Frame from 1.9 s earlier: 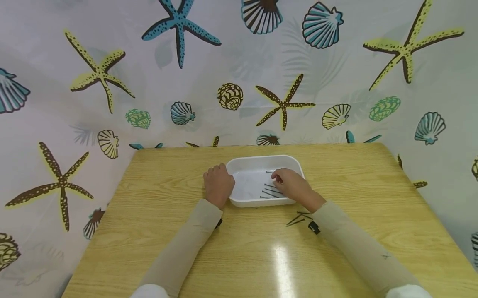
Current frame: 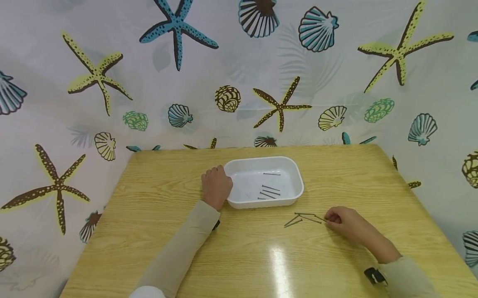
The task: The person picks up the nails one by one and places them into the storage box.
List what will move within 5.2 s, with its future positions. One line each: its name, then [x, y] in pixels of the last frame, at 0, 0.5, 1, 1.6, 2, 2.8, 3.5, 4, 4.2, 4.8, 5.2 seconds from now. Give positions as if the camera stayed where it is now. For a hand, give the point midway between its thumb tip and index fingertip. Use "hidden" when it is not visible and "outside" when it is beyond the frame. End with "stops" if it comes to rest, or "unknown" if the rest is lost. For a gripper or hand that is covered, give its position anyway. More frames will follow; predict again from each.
dark metal nail: [321, 219] [321, 218] [319, 220] [319, 221] [319, 219] [320, 211] [314, 200] [305, 196] [300, 194] [288, 190] [278, 187]
right hand: [322, 218] [320, 218] [319, 219] [320, 219] [320, 218] [321, 211] [316, 201] [306, 197] [302, 194] [290, 191] [281, 187]

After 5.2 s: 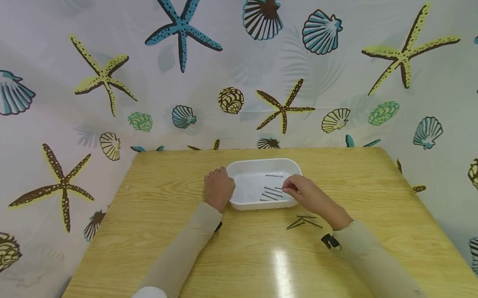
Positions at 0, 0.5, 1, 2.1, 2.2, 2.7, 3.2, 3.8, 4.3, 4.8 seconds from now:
dark metal nail: [280, 189] [273, 185] [271, 184] [270, 186] [270, 185] [271, 186] [270, 186] [274, 189] stops
right hand: [283, 189] [275, 185] [273, 184] [272, 185] [272, 185] [272, 185] [272, 185] [271, 180] [274, 178] [298, 182]

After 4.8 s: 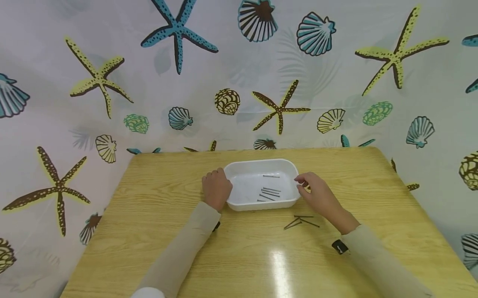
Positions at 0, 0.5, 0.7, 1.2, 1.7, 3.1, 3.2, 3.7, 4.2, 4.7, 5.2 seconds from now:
dark metal nail: [303, 216] [303, 216] [303, 216] [303, 216] [301, 217] [302, 213] [303, 212] [305, 213] [309, 212] [316, 201] [316, 192]
right hand: [295, 182] [312, 192] [314, 198] [309, 212] [305, 213] [306, 212] [306, 212] [308, 211] [312, 210] [319, 202] [319, 194]

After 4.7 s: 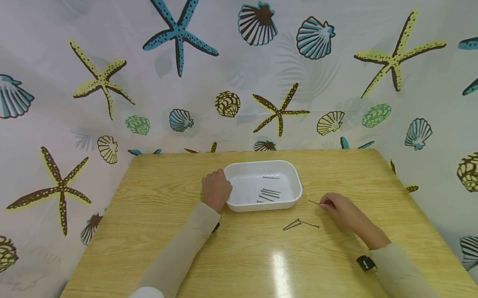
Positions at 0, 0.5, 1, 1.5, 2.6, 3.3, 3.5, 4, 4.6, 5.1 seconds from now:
dark metal nail: [314, 202] [315, 193] [302, 187] [284, 186] [268, 184] [267, 186] [267, 186] [268, 187] stops
right hand: [318, 203] [319, 195] [307, 189] [289, 188] [272, 184] [271, 185] [271, 186] [272, 187] [272, 187] [269, 183]

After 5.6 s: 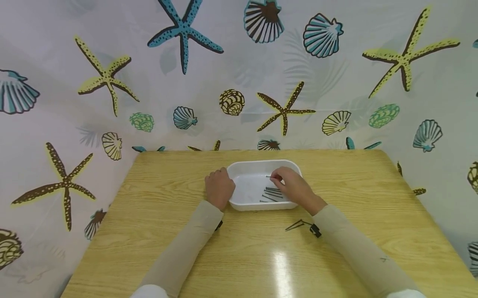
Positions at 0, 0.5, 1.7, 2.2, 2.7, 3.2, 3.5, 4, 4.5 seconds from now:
dark metal nail: [295, 227] [295, 227] [295, 227] [291, 229] [292, 236] [301, 239] [306, 233] [308, 227] [309, 225]
right hand: [272, 178] [286, 189] [300, 224] [293, 228] [292, 230] [299, 230] [303, 228] [310, 226] [311, 228]

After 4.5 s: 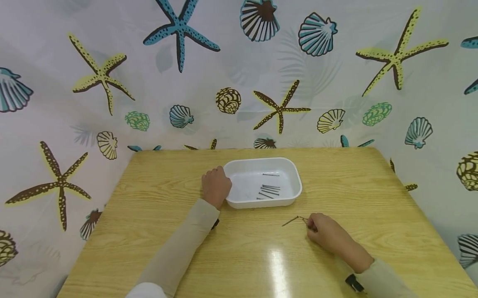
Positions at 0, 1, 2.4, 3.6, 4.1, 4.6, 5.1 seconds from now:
dark metal nail: [305, 222] [308, 223] [311, 193] [281, 182] [272, 182] [269, 179] [267, 181]
right hand: [307, 224] [308, 223] [311, 195] [283, 183] [275, 182] [272, 180] [270, 180]

